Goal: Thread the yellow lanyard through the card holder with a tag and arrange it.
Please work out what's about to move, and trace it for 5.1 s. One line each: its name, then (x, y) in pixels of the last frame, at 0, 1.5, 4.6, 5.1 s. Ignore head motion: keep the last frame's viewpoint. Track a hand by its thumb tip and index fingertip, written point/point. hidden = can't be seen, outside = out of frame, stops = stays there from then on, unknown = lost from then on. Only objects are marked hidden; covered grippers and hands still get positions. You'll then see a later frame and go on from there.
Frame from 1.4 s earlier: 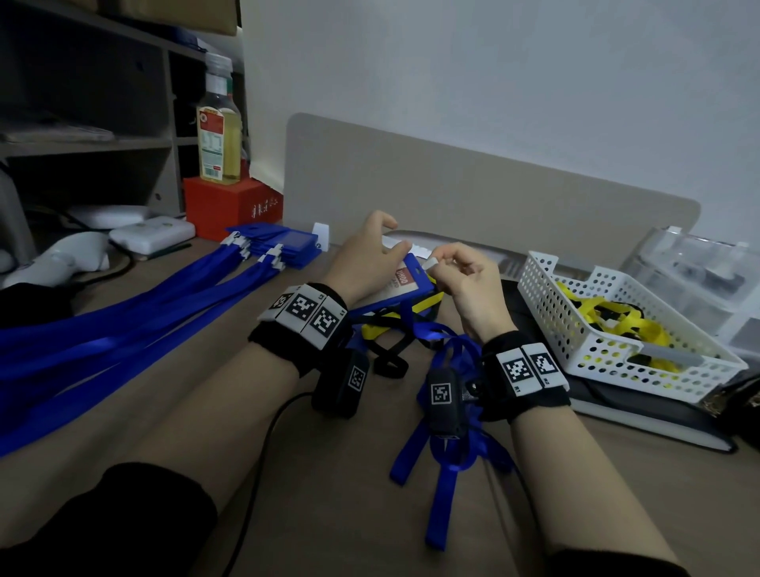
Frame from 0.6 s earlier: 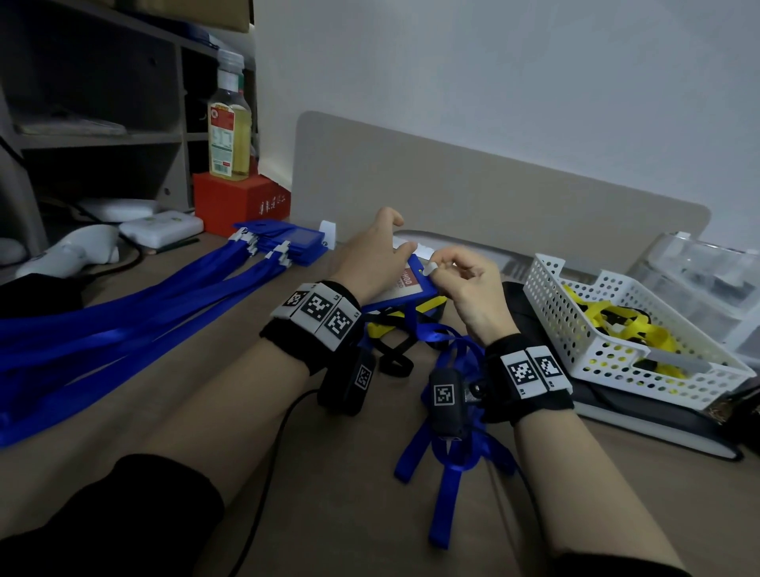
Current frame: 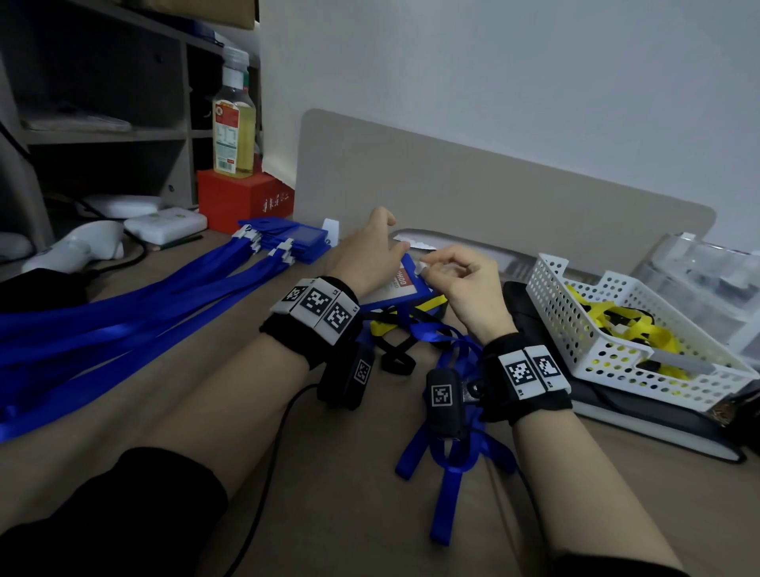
blue card holder with tag: (399, 285) (408, 253) hidden (308, 230)
blue lanyard: (451, 343) (431, 337) hidden (207, 286)
left hand: (405, 236)/(392, 220) (387, 202)/(381, 219) unknown
right hand: (423, 269)/(422, 264) (418, 278)/(412, 278) unknown

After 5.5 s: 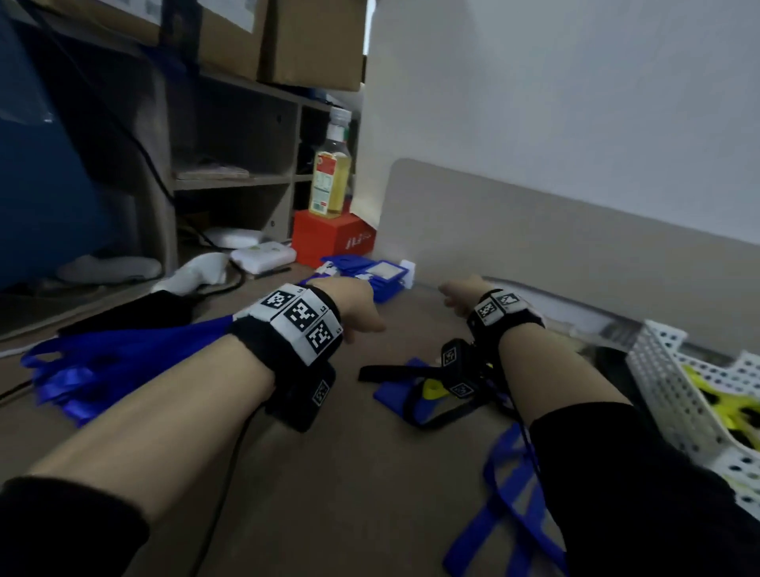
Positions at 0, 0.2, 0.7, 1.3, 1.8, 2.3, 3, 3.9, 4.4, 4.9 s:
blue card holder: hidden (492, 347) (492, 347) (494, 343) (505, 321) (476, 334) (465, 338) (459, 339) (452, 328) (458, 329)
black lanyard with white clip: (404, 374) (404, 374) (404, 374) (404, 374) (494, 407) (496, 406) (489, 400) stops
right hand: (440, 288)/(439, 296) (464, 307)/(461, 316) (500, 336)/(488, 327) (489, 349)/(502, 354) (502, 294)/(511, 322) (521, 301)/(498, 317) (501, 315)/(478, 320) (513, 303)/(521, 339) (494, 302)/(501, 339) (488, 301)/(495, 338)

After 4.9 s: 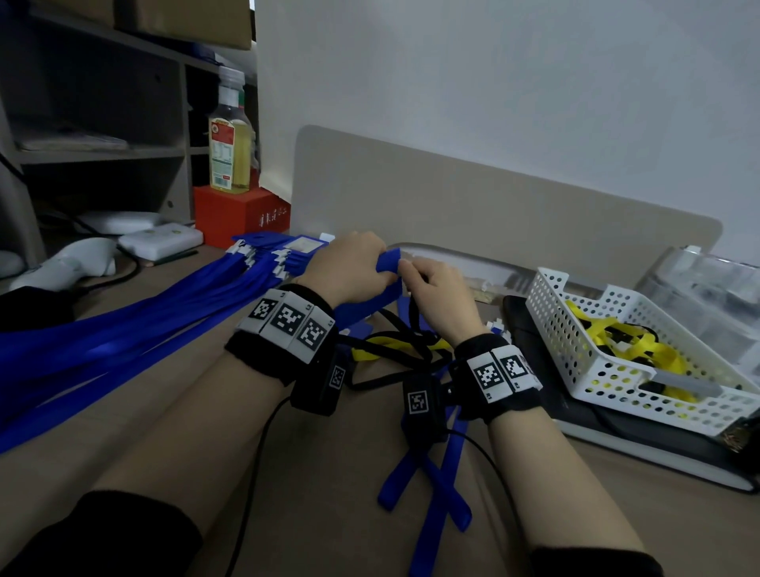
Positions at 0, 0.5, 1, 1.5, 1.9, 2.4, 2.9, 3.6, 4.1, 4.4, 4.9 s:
blue card holder: (375, 290) (380, 286) (383, 275) (396, 275) (364, 230) (393, 236) (369, 218) (404, 259) (460, 289) (474, 292) (465, 290)
black lanyard with white clip: (404, 347) (406, 348) (421, 315) (414, 298) (417, 277) (392, 313) (399, 303) (485, 255) (605, 325) (620, 334) (620, 334)
black lanyard: hidden hidden hidden (373, 349) (367, 323) (369, 322) (373, 333) (256, 332) stops
left hand: (395, 271)/(375, 276) (402, 272)/(391, 273) (390, 239)/(388, 271) (391, 248)/(412, 283) (356, 206)/(368, 234) (384, 204)/(399, 238) (350, 192)/(377, 217) (394, 230)/(410, 251) (455, 254)/(467, 272) (469, 255)/(481, 272) (462, 257)/(472, 271)
right hand: (401, 261)/(411, 295) (420, 256)/(421, 286) (460, 254)/(445, 262) (474, 246)/(456, 247) (492, 271)/(477, 268) (399, 266)/(375, 281) (390, 261)/(373, 286) (502, 233)/(495, 248) (590, 314)/(609, 323) (618, 299)/(627, 306) (517, 295)/(515, 300)

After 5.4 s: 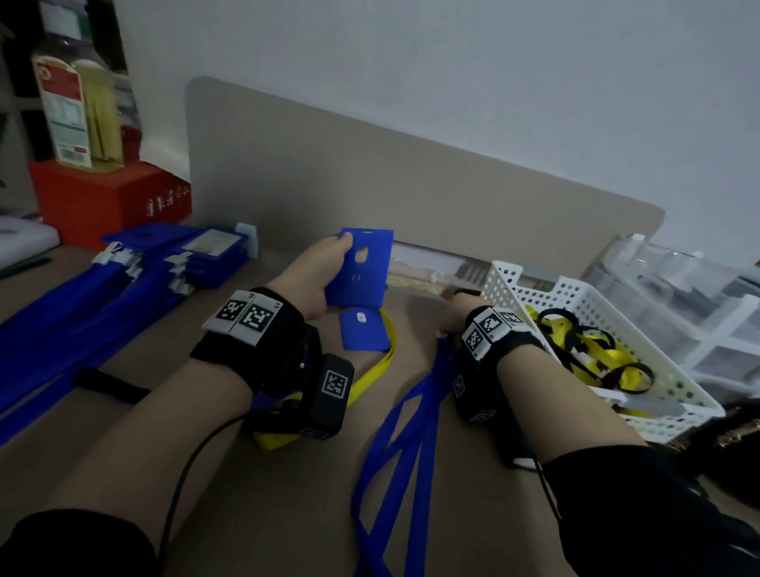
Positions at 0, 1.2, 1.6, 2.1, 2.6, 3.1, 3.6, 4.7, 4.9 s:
blue card holder: (361, 268) (327, 297) (289, 328) (303, 342) (297, 347) (299, 350) (283, 339) (281, 337) (277, 329)
blue lanyard: (398, 440) (376, 540) (386, 576) outside (377, 461) (375, 448) (373, 444) (367, 448) (366, 455)
left hand: (352, 237)/(367, 249) (321, 253)/(339, 290) (301, 281)/(315, 303) (319, 286)/(326, 292) (322, 291)/(311, 329) (332, 297)/(320, 330) (314, 287)/(315, 318) (292, 294)/(293, 327) (271, 277)/(281, 315)
right hand: (441, 322)/(451, 317) (376, 231)/(376, 275) (325, 286)/(321, 305) (334, 277)/(306, 307) (312, 291)/(301, 299) (318, 300)/(311, 296) (334, 285)/(326, 278) (341, 290)/(342, 302) (336, 289)/(333, 297)

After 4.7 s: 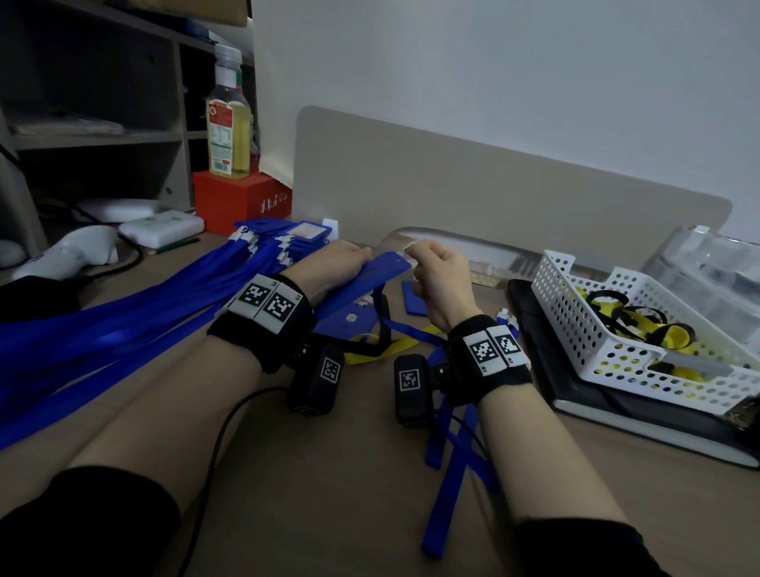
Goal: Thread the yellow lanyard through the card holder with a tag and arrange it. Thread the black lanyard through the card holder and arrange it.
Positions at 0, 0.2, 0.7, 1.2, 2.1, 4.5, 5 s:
blue card holder: (363, 281) (360, 277) (352, 276) (343, 277) (340, 295) hidden (249, 225)
blue lanyard: (427, 338) (427, 338) (422, 337) (415, 338) (416, 339) (165, 286) (153, 299)
left hand: (373, 251)/(373, 271) (358, 239)/(364, 265) (345, 241)/(351, 265) (326, 243)/(339, 255) (341, 228)/(344, 234) (52, 277)/(57, 285) (0, 283)/outside
right hand: (409, 251)/(410, 256) (405, 248)/(404, 250) (387, 252)/(386, 253) (380, 254)/(372, 255) (362, 286)/(371, 294) unknown

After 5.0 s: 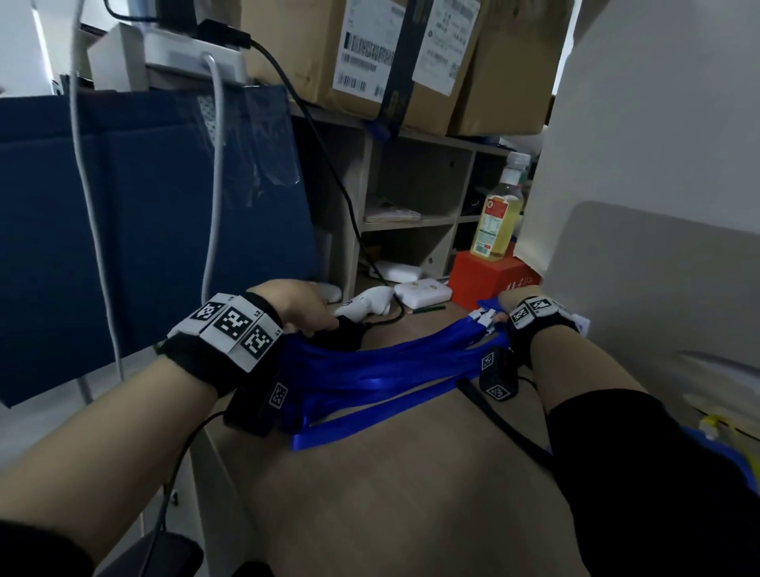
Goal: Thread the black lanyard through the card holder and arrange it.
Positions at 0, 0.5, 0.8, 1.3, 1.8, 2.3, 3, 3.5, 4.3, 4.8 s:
blue card holder: (718, 452) (718, 452) (718, 452) (718, 452) (724, 477) (718, 507) (710, 514) (699, 473) (669, 428) (676, 427)
yellow lanyard: (739, 438) (739, 438) (739, 438) (739, 438) (739, 438) (739, 438) (739, 438) (717, 555) (680, 546) (684, 546)
left hand: (337, 322)/(327, 331) (447, 336)/(430, 346) (576, 373)/(564, 385) (709, 444)/(686, 454) (719, 445)/(705, 448) (727, 462)/(702, 465) (736, 483)/(703, 477) (743, 447)/(710, 442) (702, 398)/(678, 404) (712, 396)/(690, 402)
right hand: (493, 291)/(496, 293) (566, 307)/(571, 304) (721, 367)/(722, 370) outside (687, 476)/(726, 472) (722, 502)/(758, 494) (702, 499)/(742, 512) (732, 445)/(725, 449) (746, 421)/(713, 417) (743, 408)/(697, 396)

